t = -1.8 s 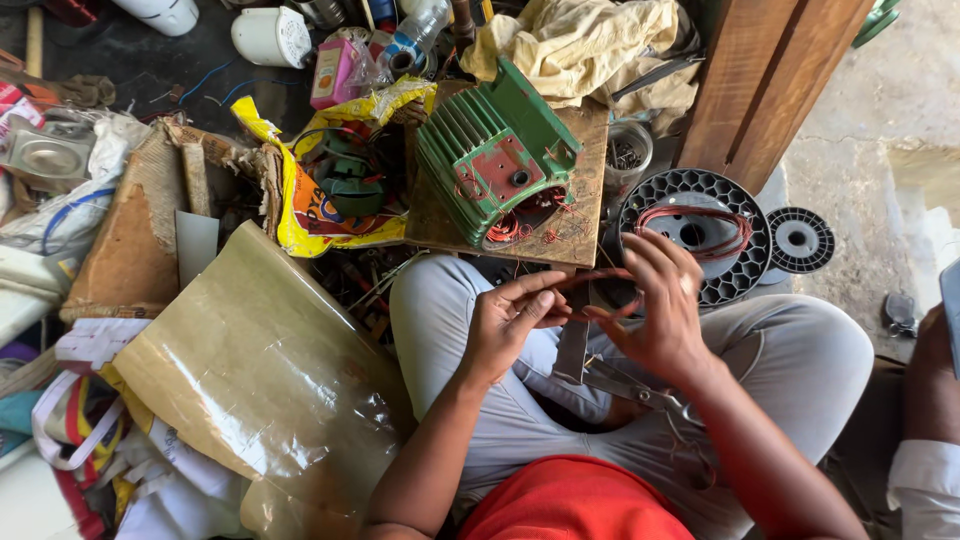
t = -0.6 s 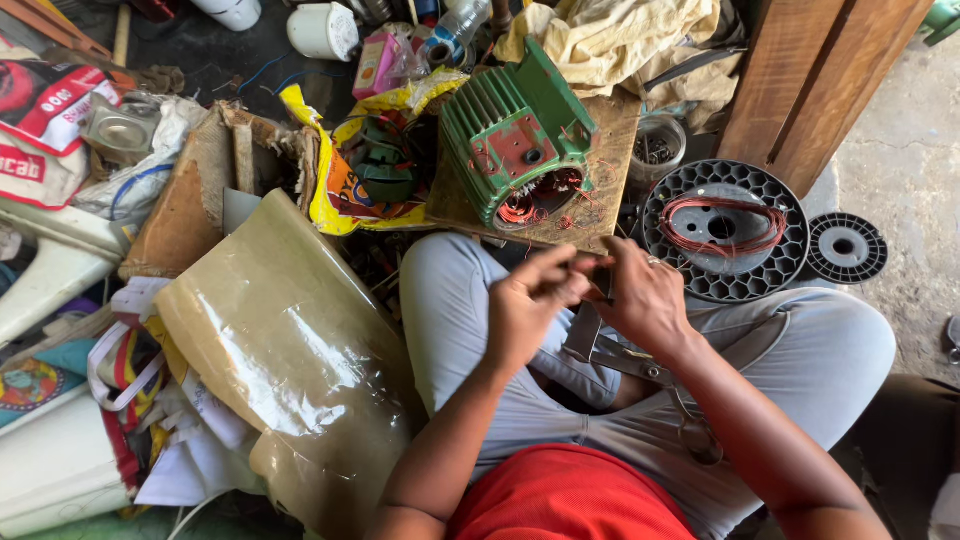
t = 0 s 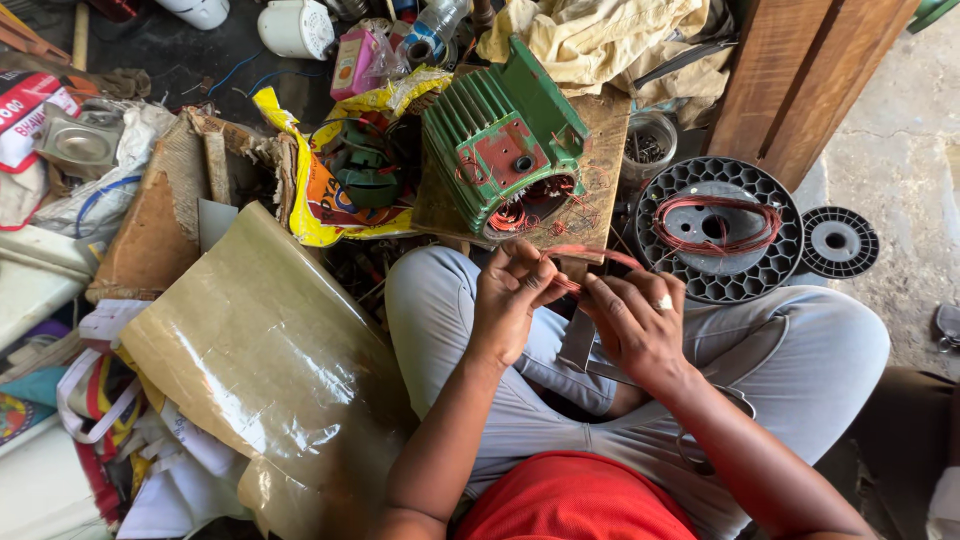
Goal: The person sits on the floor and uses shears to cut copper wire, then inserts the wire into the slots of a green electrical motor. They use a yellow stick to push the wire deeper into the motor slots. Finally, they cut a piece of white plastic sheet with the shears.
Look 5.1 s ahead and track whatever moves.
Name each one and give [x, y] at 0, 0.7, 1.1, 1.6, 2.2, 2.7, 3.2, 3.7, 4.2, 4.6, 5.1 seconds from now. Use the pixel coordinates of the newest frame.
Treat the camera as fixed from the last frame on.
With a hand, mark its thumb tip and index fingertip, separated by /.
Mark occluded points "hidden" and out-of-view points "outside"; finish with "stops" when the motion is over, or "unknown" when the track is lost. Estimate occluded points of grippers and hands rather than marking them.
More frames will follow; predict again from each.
green electric motor housing: [502, 144] [502, 144] [510, 149] [492, 141] [524, 153] [474, 181] [464, 192] [463, 204] [526, 185] hidden hidden
copper wire coil: [588, 267] [605, 270] [607, 263] [601, 157] [610, 160] [596, 164] [601, 163] [591, 174] [596, 174] [600, 175] [605, 175]
left hand: [548, 266]/[536, 258] [523, 272]/[525, 258] [412, 128]/[450, 117] [405, 159]/[424, 152] [441, 145]/[466, 133] [419, 157]/[418, 149] [428, 172]/[424, 162] [432, 171]/[426, 156] [471, 188]/[467, 165] unknown
right hand: [585, 306]/[588, 281] [622, 307]/[605, 286] [627, 297]/[614, 272] [607, 194]/[599, 180] [596, 206]/[585, 182] [589, 216]/[582, 189] [593, 199]/[584, 174] [583, 222]/[575, 199] [599, 203]/[585, 178] [590, 221]/[581, 197] [595, 198]/[637, 165]

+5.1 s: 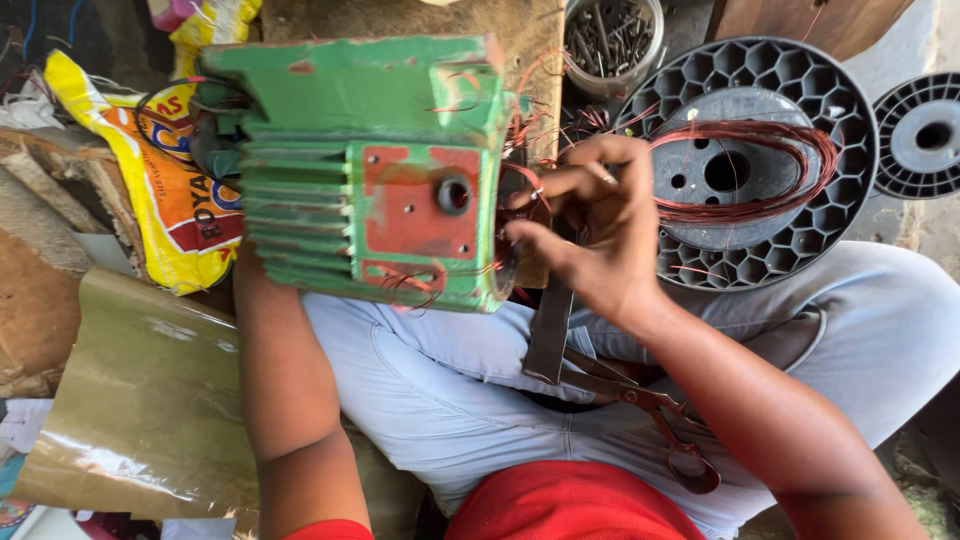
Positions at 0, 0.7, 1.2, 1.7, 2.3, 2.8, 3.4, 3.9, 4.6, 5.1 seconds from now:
green electric motor housing: hidden hidden hidden [347, 230] [348, 231] [343, 223] [354, 227] [345, 219] [425, 164] [427, 165]
right hand: [510, 229]/[573, 160] [483, 210]/[548, 162] [496, 213]/[540, 162] [487, 219]/[543, 168] [496, 212]/[543, 164] [488, 213]/[532, 142] [504, 228]/[500, 201] [495, 224]/[481, 189] [501, 232]/[484, 187] [486, 227]/[489, 148]

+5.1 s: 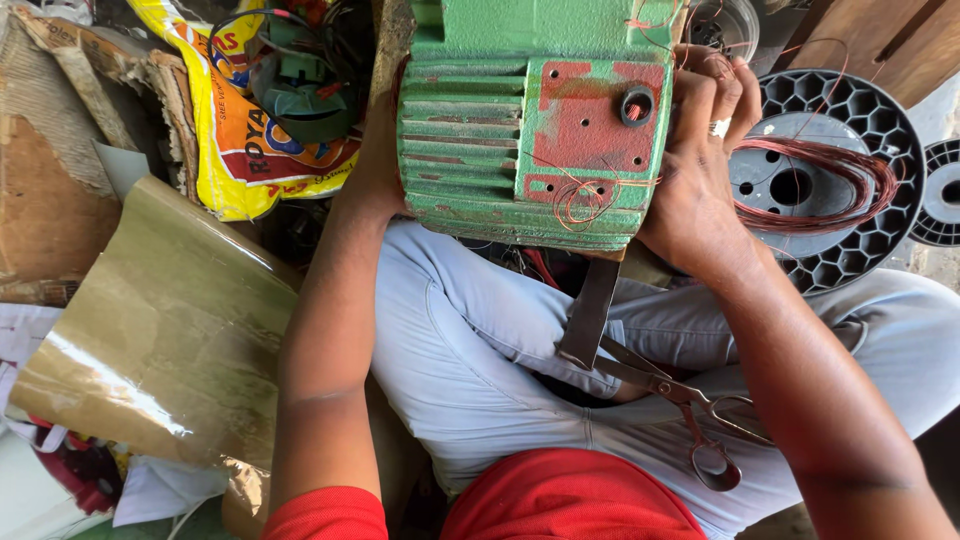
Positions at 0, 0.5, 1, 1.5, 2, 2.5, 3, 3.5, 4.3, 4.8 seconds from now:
green electric motor housing: [533, 120] [554, 117] [562, 106] [568, 97] [561, 90] [536, 97] hidden hidden hidden hidden
left hand: [467, 142]/[449, 64] [486, 135]/[462, 52] [487, 135]/[466, 80] [491, 126]/[473, 79] [487, 138]/[474, 82] [473, 136]/[452, 51] unknown
right hand: [591, 182]/[617, 103] [603, 175]/[614, 141] [599, 181]/[622, 100] [623, 177]/[636, 83] [605, 189]/[615, 115] [617, 193]/[612, 140] [596, 194]/[607, 164] [590, 213]/[581, 169] [576, 182]/[591, 156] [612, 219]/[571, 196]

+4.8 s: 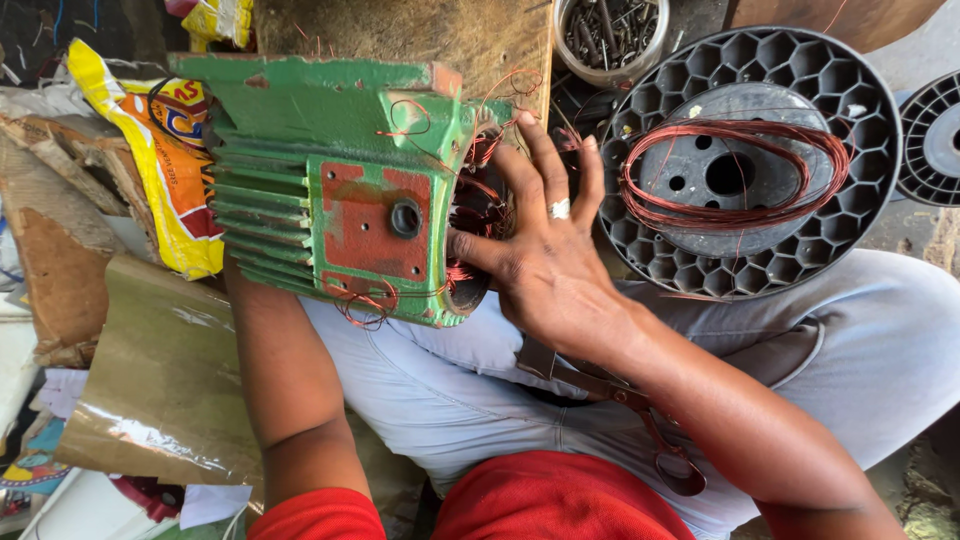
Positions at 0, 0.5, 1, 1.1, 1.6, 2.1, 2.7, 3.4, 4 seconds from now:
copper wire coil: [480, 192] [470, 199] [481, 193] [475, 198] [452, 192] [441, 191] hidden hidden hidden
right hand: [497, 258]/[443, 244] [478, 249]/[437, 225] [488, 253]/[465, 217] [485, 261]/[466, 226] [467, 277]/[446, 237] [443, 246]/[440, 214] [440, 206]/[418, 173] [441, 200]/[443, 163] [470, 207]/[455, 179]

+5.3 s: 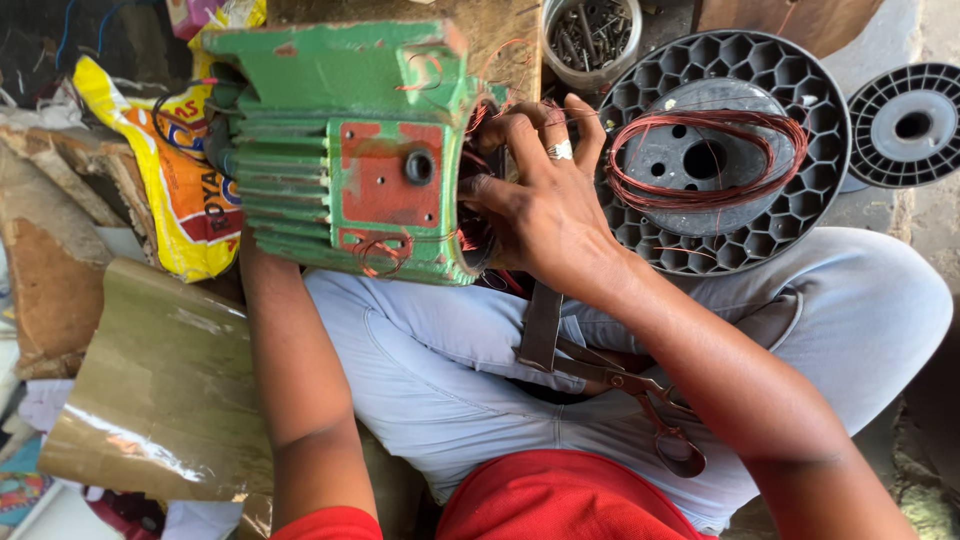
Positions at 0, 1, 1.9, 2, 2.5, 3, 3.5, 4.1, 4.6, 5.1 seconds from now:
green electric motor housing: hidden hidden [328, 148] [334, 142] [357, 134] [357, 142] [355, 144] [340, 158] [345, 156] [395, 141]
copper wire coil: [475, 159] [472, 160] [460, 161] [463, 159] [471, 159] [469, 159] [471, 152] [478, 138] [476, 140] hidden
right hand: [483, 218]/[466, 192] [491, 217]/[464, 192] [484, 209]/[469, 194] [487, 203]/[470, 189] [493, 200]/[464, 183] [492, 207]/[459, 186] [494, 210]/[470, 183] [499, 192]/[465, 181] [497, 183]/[455, 173] [510, 192]/[476, 175]

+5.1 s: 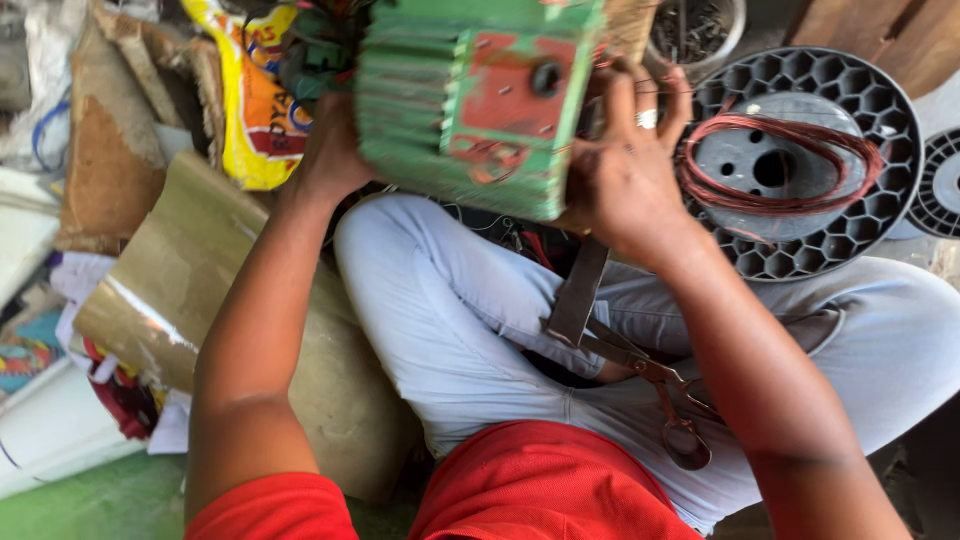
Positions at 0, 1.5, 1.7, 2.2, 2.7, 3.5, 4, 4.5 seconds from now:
green electric motor housing: [473, 93] [529, 70] [499, 72] [555, 42] [482, 47] [521, 51] [584, 24] [517, 45]
copper wire coil: hidden hidden hidden [475, 93] [465, 113] [517, 94] [577, 69] [527, 79]
yellow stick: hidden hidden hidden hidden hidden [453, 311] [439, 250] [459, 178]
left hand: [414, 136]/[408, 113] [450, 199]/[411, 140] [444, 193]/[417, 128] [516, 205]/[474, 147] [481, 204]/[463, 164] [504, 152]/[501, 121] [552, 125]/[567, 92] [525, 155]/[510, 108]
right hand: [576, 163]/[548, 139] [580, 248]/[573, 240] [490, 261]/[490, 244] [459, 150]/[469, 144] [539, 211]/[536, 200] [454, 290]/[444, 294] [434, 218]/[421, 218] [467, 207]/[456, 164]

